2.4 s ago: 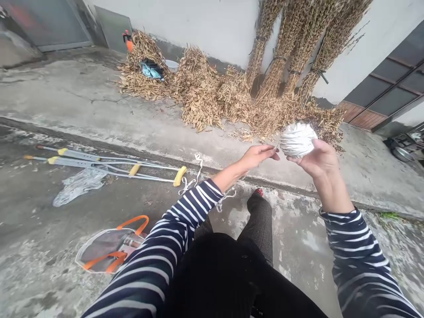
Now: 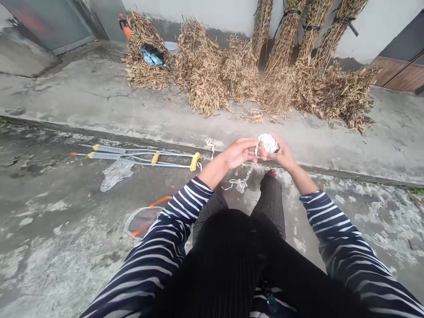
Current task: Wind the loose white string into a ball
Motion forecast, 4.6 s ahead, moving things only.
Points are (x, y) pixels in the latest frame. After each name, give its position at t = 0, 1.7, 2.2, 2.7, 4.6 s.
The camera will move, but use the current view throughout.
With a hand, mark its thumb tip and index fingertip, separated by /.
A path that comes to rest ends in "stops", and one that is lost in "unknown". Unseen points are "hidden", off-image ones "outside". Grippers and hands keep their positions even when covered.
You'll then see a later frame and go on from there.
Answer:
ball of white string: (268, 144) hidden hidden (379, 43) (295, 59)
left hand: (263, 142)/(262, 148) (240, 161)/(238, 164) (220, 149)/(219, 150) (260, 141)/(260, 137) (258, 123)/(258, 118)

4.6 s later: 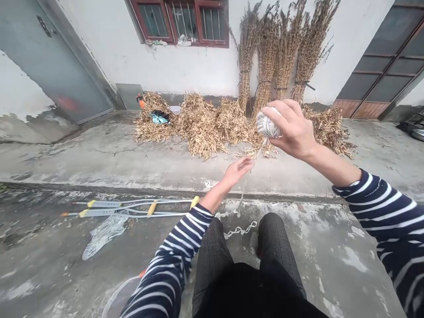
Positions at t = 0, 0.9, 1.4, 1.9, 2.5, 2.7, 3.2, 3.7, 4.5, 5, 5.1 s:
ball of white string: (269, 123) (295, 101) hidden hidden (275, 127) (277, 138) (266, 175) (273, 174) (282, 156) (289, 135) (288, 138)
left hand: (251, 167)/(251, 161) (241, 185)/(242, 189) (223, 189)/(226, 190) (234, 180)/(236, 176) (268, 162)/(267, 169) (260, 172)/(259, 182) (237, 140)/(246, 140) (249, 168)/(249, 172) (261, 170)/(259, 176) (256, 196)/(253, 200) (252, 192)/(249, 193)
right hand: (267, 137)/(258, 106) (286, 117)/(291, 82) unknown

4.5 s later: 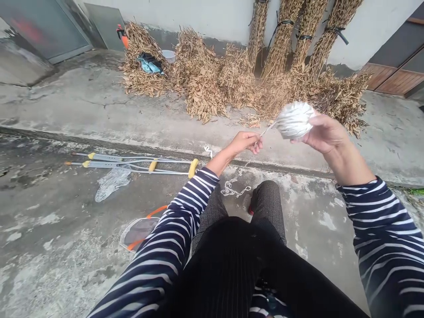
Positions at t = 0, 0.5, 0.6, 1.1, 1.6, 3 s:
ball of white string: (295, 121) (311, 94) (309, 98) (277, 127) (298, 104) (256, 157)
left hand: (266, 137)/(263, 144) (255, 164)/(252, 167) (252, 159)/(249, 160) (270, 127)/(270, 128) (262, 146)/(261, 150) (250, 135)/(253, 141)
right hand: (301, 125)/(288, 109) (316, 94)/(315, 78) (314, 96)/(306, 82) (286, 119)/(271, 117) (306, 98)/(293, 94) (260, 165)/(253, 146)

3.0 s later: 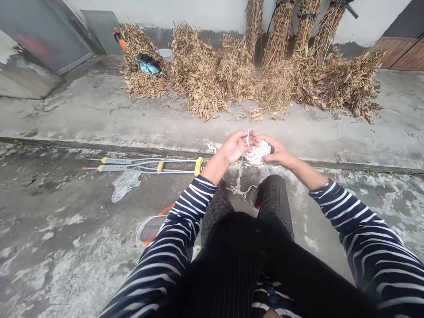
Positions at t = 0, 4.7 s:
ball of white string: (258, 152) outside
right hand: (263, 160)/(254, 141) outside

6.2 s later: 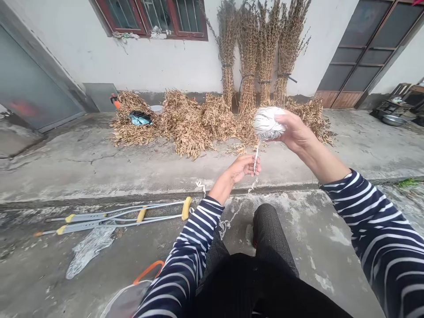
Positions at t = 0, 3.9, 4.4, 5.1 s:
ball of white string: (270, 124) hidden (257, 118) (239, 125)

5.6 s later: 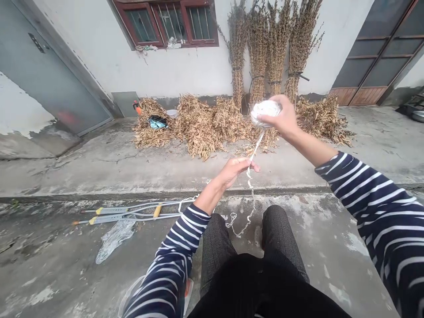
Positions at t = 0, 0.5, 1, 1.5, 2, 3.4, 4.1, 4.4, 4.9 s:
ball of white string: (266, 113) (256, 150) (257, 157) (286, 155) (281, 131) (260, 127) (262, 122) (265, 103) (262, 111)
left hand: (255, 163)/(254, 168) (244, 146)/(243, 154) (246, 140)/(247, 147) (244, 162)/(243, 169) (235, 177)/(236, 178) (245, 142)/(244, 127) (249, 149)/(254, 151) (250, 150)/(253, 149) (255, 146)/(257, 151)
right hand: (256, 119)/(267, 102) (252, 158)/(250, 142) (255, 166)/(252, 150) (291, 151)/(270, 145) (287, 124)/(272, 118) (263, 119)/(257, 117) (266, 113)/(257, 110) (267, 98)/(263, 89) (264, 103)/(260, 98)

